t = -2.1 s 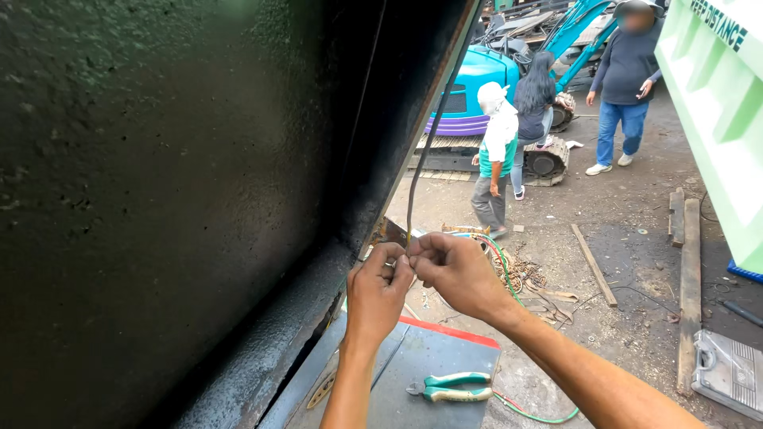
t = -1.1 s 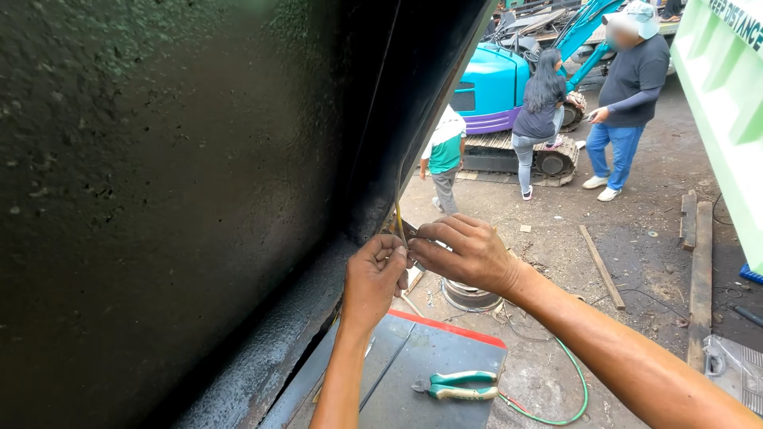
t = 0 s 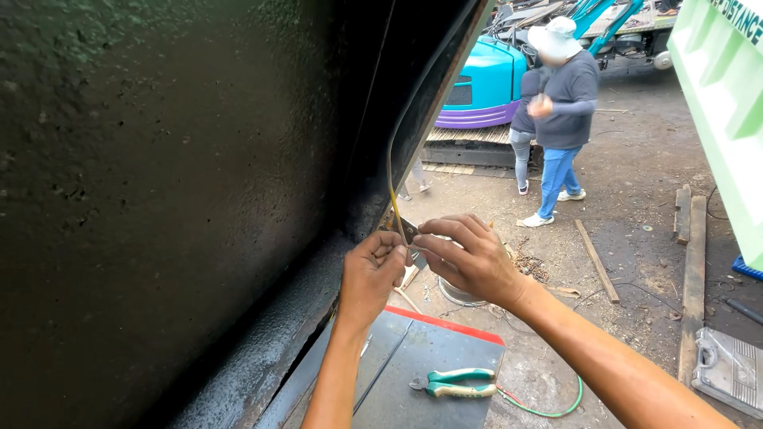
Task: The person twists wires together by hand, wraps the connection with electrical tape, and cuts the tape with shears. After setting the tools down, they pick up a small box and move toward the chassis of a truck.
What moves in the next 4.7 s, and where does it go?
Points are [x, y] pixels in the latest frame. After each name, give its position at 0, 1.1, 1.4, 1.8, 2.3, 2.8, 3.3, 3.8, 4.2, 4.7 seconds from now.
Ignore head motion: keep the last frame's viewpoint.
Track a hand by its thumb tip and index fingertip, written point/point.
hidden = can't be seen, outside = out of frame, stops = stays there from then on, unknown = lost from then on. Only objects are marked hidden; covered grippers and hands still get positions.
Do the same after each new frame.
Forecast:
dark cable with yellow and black wires: [395, 205] [399, 209] [402, 210] [394, 208] [409, 214] [400, 204] [395, 212] [400, 216] [388, 215] [400, 215]
right hand: [425, 256]/[418, 239] [420, 260]/[417, 238] [419, 260]/[421, 249] [420, 258]/[420, 223] [421, 246]/[421, 258] [421, 257]/[425, 245] [430, 266]/[427, 231] [431, 254]/[437, 247] [434, 265]/[429, 239] [426, 255]/[435, 252]

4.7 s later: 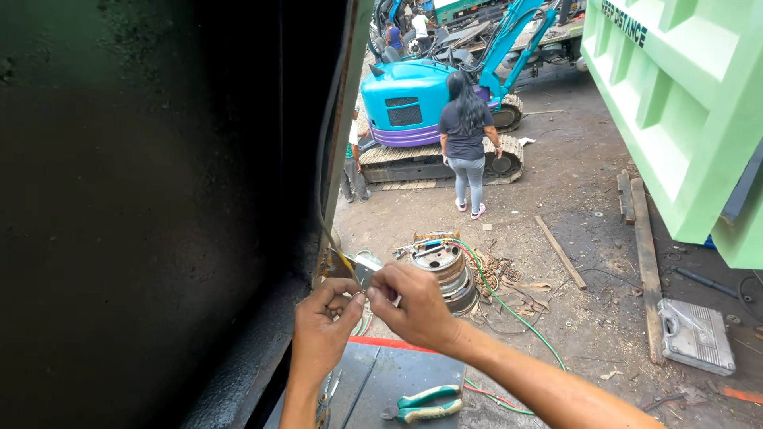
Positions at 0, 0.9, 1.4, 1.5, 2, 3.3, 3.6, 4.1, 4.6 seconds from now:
dark cable with yellow and black wires: [342, 257] [357, 256] [352, 266] [355, 255] [364, 234] [360, 240] [339, 250] [342, 260] [329, 244]
left hand: [362, 300]/[359, 294] [362, 293]/[358, 286] [365, 294]/[362, 285] [367, 296]/[361, 287] [374, 291]/[368, 278] [361, 290]/[354, 283] [347, 291]/[349, 289] [345, 290]/[353, 293] [348, 296]/[338, 288]
right hand: [372, 294]/[380, 289] [375, 289]/[379, 296] [355, 294]/[363, 277] [354, 276]/[367, 269] [358, 259]/[364, 262] [359, 267]/[356, 257] [354, 297]/[344, 267] [356, 294]/[357, 287] [351, 288]/[351, 279]

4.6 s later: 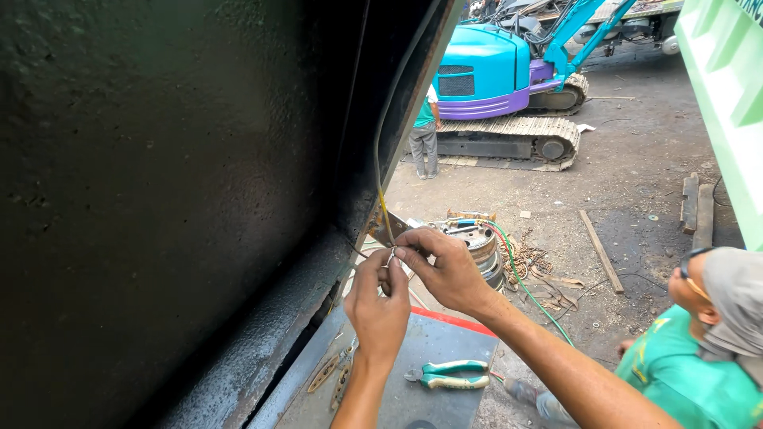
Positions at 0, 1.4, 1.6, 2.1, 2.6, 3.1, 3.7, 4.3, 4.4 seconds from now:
dark cable with yellow and black wires: [383, 205] [391, 202] [393, 200] [395, 199] [400, 201] [388, 197] [394, 202] [404, 216] [401, 216]
left hand: [395, 261]/[387, 251] [396, 242]/[403, 243] [396, 241]/[404, 244] [403, 241]/[407, 240] [408, 247]/[407, 235] [398, 245]/[400, 238] [407, 254]/[404, 247] stops
right hand: [400, 253]/[400, 244] [413, 252]/[412, 239] [407, 252]/[412, 239] [413, 248]/[417, 233] [421, 251]/[421, 234] [408, 254]/[405, 237] [418, 246]/[412, 249] stops

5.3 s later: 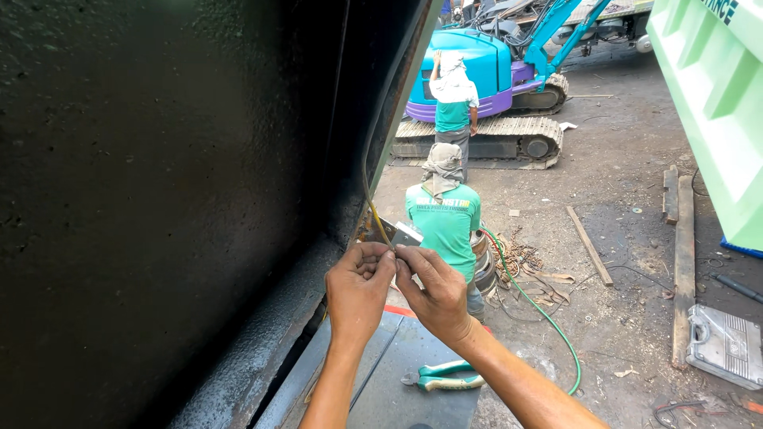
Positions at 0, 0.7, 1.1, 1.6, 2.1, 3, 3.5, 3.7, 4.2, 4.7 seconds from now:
dark cable with yellow and black wires: [377, 219] [378, 225] [383, 234] [403, 251] [414, 245] [410, 241] [387, 227] [383, 222] [381, 217] [390, 224]
left hand: [390, 254]/[389, 250] [387, 269]/[384, 255] [389, 270]/[380, 258] [396, 268]/[401, 259] [403, 260]/[398, 251] [403, 260]/[402, 251] [396, 260]/[386, 245] [402, 260]/[384, 245] [388, 251]/[386, 241] [387, 250]/[379, 238]
right hand: [399, 264]/[402, 246] [393, 262]/[396, 249] [393, 266]/[393, 259] [408, 264]/[397, 258] [406, 258]/[411, 251] [414, 256]/[405, 250] [398, 249]/[394, 240] [396, 248]/[392, 238] [390, 241]/[387, 238] [385, 253]/[390, 243]

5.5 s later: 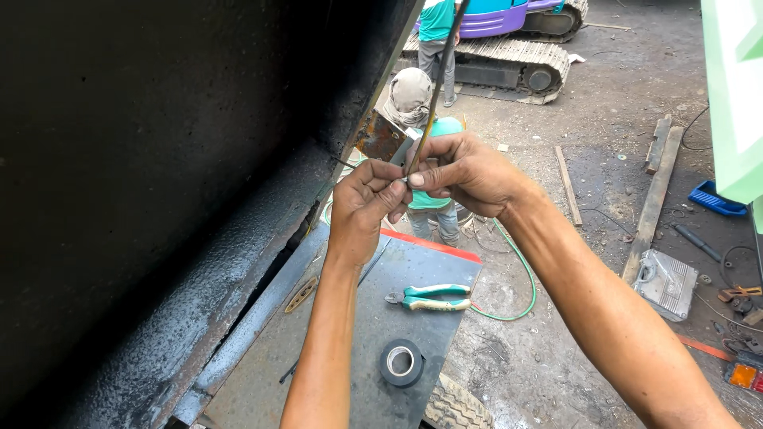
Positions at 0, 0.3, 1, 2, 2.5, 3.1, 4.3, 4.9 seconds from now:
dark cable with yellow and black wires: [423, 141] [415, 129] [427, 154] [412, 141] [427, 152] [384, 148] [418, 155] [390, 154]
roll of black electrical tape: [402, 362] [402, 362] [402, 362] [402, 362] [402, 362] [402, 362] [462, 239] [444, 188]
left hand: [401, 182]/[403, 176] [393, 176]/[395, 177] [406, 181]/[399, 173] [395, 178]/[398, 173] [401, 188]/[403, 185] [378, 180]/[379, 176] [409, 191]/[407, 179] [384, 192]/[382, 183]
right hand: [415, 180]/[414, 173] [410, 184]/[410, 179] [413, 183]/[415, 173] [410, 192]/[406, 170] [410, 194]/[414, 187] [383, 276]/[382, 270] [447, 290]/[447, 253] [448, 235]/[445, 201]

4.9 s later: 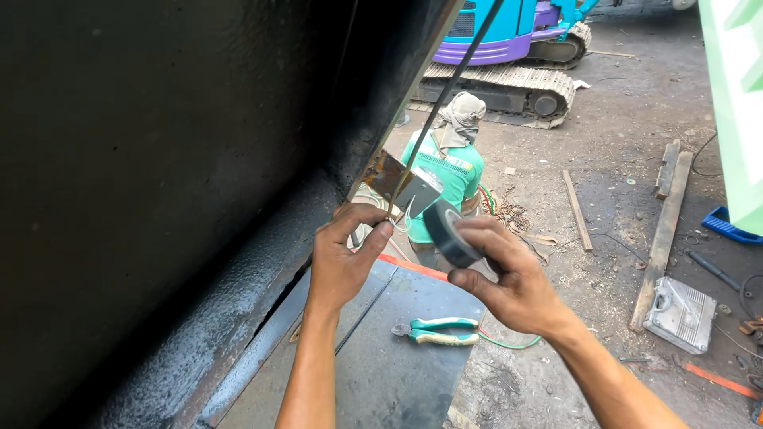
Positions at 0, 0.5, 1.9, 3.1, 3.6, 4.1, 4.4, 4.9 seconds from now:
dark cable with yellow and black wires: [396, 193] [390, 183] [410, 183] [429, 206] [390, 202] [390, 202] [404, 202] [413, 203]
roll of black electrical tape: [452, 234] [455, 277] [437, 237] [458, 239] [390, 190] [333, 213] [372, 231] [431, 261]
left hand: [390, 229]/[387, 219] [423, 294]/[405, 230] [391, 209]/[393, 204] [421, 242]/[412, 231] [379, 234]/[382, 226] [378, 234]/[380, 211] [393, 242]/[372, 210] [392, 236]/[396, 225]
right hand: [456, 275]/[452, 239] [482, 307]/[461, 288] [428, 276]/[447, 240] [450, 275]/[460, 239] [406, 225]/[400, 197] [377, 224]/[348, 213] [396, 257]/[414, 230] [418, 308]/[428, 235]

